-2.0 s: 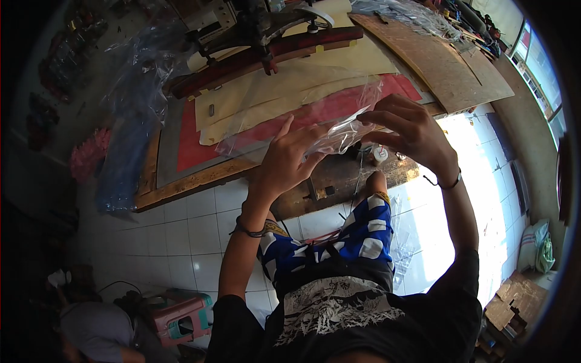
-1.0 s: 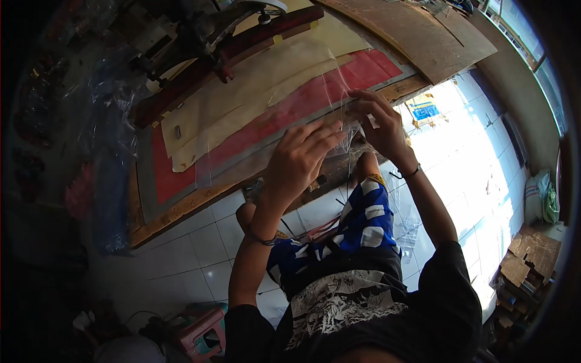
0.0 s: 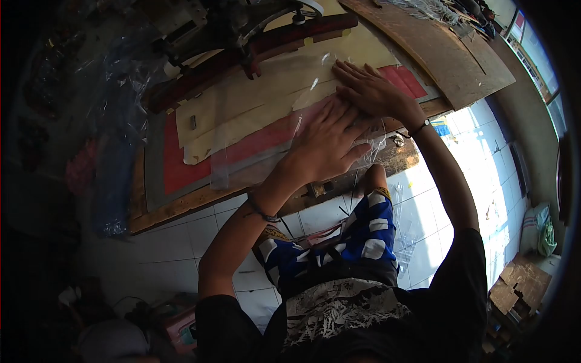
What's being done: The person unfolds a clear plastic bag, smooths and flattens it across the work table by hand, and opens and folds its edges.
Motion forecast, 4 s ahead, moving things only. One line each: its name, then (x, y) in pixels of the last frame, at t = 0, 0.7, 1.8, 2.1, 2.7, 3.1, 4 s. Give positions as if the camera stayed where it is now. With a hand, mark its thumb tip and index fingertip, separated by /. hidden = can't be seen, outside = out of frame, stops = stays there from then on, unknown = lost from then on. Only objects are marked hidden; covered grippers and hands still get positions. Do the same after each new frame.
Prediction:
clear plastic bag: (290, 123) (287, 124) (278, 149) (282, 151) (288, 153) (294, 146) (290, 148)
left hand: (369, 148)/(372, 116) (326, 149)/(314, 115) (270, 126)/(244, 96) (242, 130)/(218, 108) (296, 156)/(283, 118) (275, 148)/(256, 115) (362, 180)/(373, 142)
right hand: (343, 90)/(338, 67) (316, 81)/(313, 59) (287, 117)/(285, 83) unknown

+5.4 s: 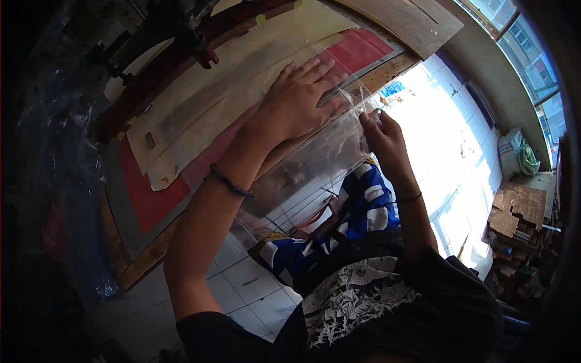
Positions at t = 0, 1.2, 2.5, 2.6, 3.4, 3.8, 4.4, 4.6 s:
clear plastic bag: (279, 147) (298, 137) (347, 136) (330, 134) (312, 156) (316, 150) (311, 142) (311, 147)
left hand: (342, 102)/(339, 73) (345, 69)/(326, 56) (238, 86)/(250, 108) (214, 99)/(225, 111) (257, 193)/(264, 188) (304, 225)/(294, 211) (293, 226)/(292, 220) (285, 228)/(288, 224)
right hand: (365, 115)/(358, 121) (383, 166)/(370, 181) (406, 96)/(389, 83) (383, 123)/(369, 117) (387, 161)/(366, 141) (380, 157)/(374, 147) (380, 145)/(374, 137) (382, 142)/(372, 128)

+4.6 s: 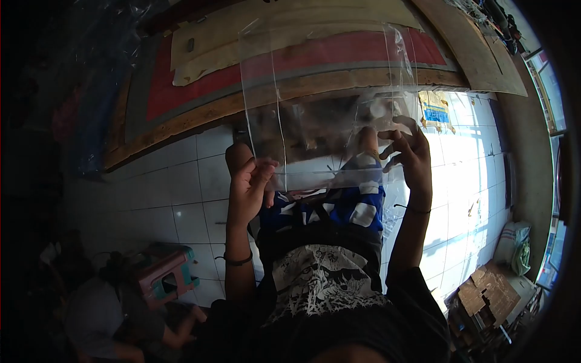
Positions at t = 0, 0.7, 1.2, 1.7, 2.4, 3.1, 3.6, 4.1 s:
clear plastic bag: (329, 104) (318, 102) (315, 101) (318, 102) (322, 105) (326, 101) (365, 101) (485, 102)
left hand: (271, 166)/(276, 165) (277, 182)/(272, 161) (286, 174)/(282, 156) (290, 175)/(280, 154) (136, 353)/(137, 314) (193, 278)/(191, 269) (308, 182)/(313, 157) (354, 205)/(365, 191)
right hand: (397, 133)/(395, 119) (391, 152)/(402, 125) (387, 156)/(397, 132) (393, 155)/(401, 132) (407, 140)/(415, 126) (407, 145)/(413, 130) (468, 159)/(439, 123) (533, 181)/(539, 151)

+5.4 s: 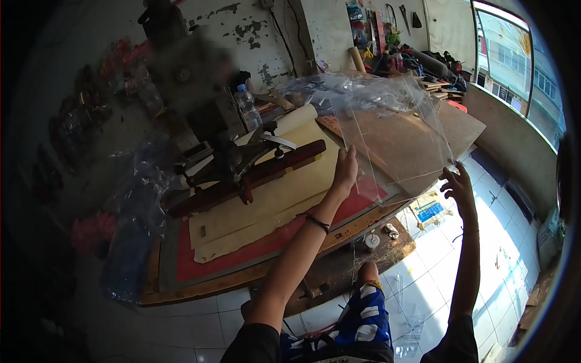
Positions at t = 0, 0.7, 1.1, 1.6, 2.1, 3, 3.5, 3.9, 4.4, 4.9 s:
clear plastic bag: (396, 141) (392, 151) (392, 150) (400, 153) stops
clear plastic bag: hidden hidden hidden hidden hidden hidden hidden (131, 253) (122, 259) (114, 253)
left hand: (350, 145)/(352, 157) (390, 186)/(378, 162) (382, 177)/(383, 162) (388, 187)/(383, 160) (399, 233)/(405, 191) (153, 238)/(140, 222) (160, 234)/(144, 228) (155, 240)/(149, 232) (116, 234)/(117, 222) (78, 262)/(78, 250)
right hand: (446, 170)/(448, 160) (445, 164)/(453, 155) (352, 304)/(370, 284) (367, 271)/(385, 265) (359, 275)/(365, 262) (311, 320)/(317, 322) (312, 313)/(315, 314) (317, 308)/(318, 311) (315, 309)/(317, 311) (317, 306)/(317, 307)

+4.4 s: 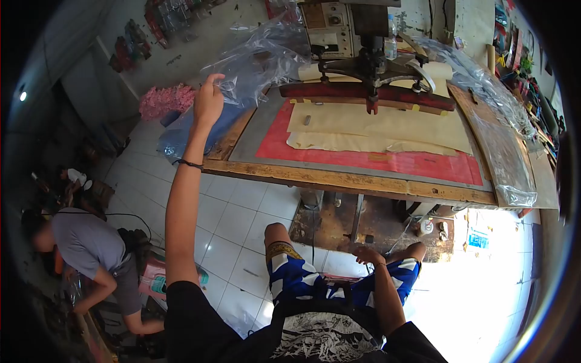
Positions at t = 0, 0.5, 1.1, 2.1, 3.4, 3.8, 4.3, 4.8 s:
clear plastic bag: (207, 113) (216, 91) (381, 175) (381, 201) (377, 200) (385, 192) (375, 182) (382, 204)
left hand: (213, 86)/(220, 75) (160, 89)/(169, 76) (251, 97)/(269, 88) (335, 260)/(333, 222) (291, 226)/(292, 226) (307, 238)/(309, 240) (311, 286)/(310, 284) (358, 218)/(354, 188)
right hand: (352, 254)/(351, 257) (355, 252)/(353, 253) (492, 238)/(498, 175) (454, 208)/(450, 193) (434, 267)/(429, 266) (378, 257)/(382, 230) (418, 183)/(418, 164) (439, 202)/(417, 169)

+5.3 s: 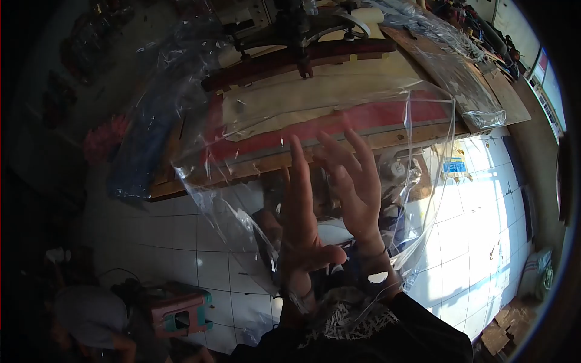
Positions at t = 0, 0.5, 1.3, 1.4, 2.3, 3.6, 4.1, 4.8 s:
clear plastic bag: (322, 186) (310, 209) (315, 206) (315, 208) (313, 205) (333, 188) (332, 186) (305, 202)
left hand: (344, 254)/(280, 150) (257, 239)/(214, 195) (237, 196)/(218, 164) (249, 195)/(228, 159) (278, 190)/(261, 144) unknown
right hand: (347, 168)/(344, 127) (352, 167)/(373, 132) (411, 155)/(403, 117) (408, 154)/(401, 118) (398, 158)/(391, 159) (366, 143)/(386, 117) (376, 162)/(389, 119) (313, 209)/(295, 174)

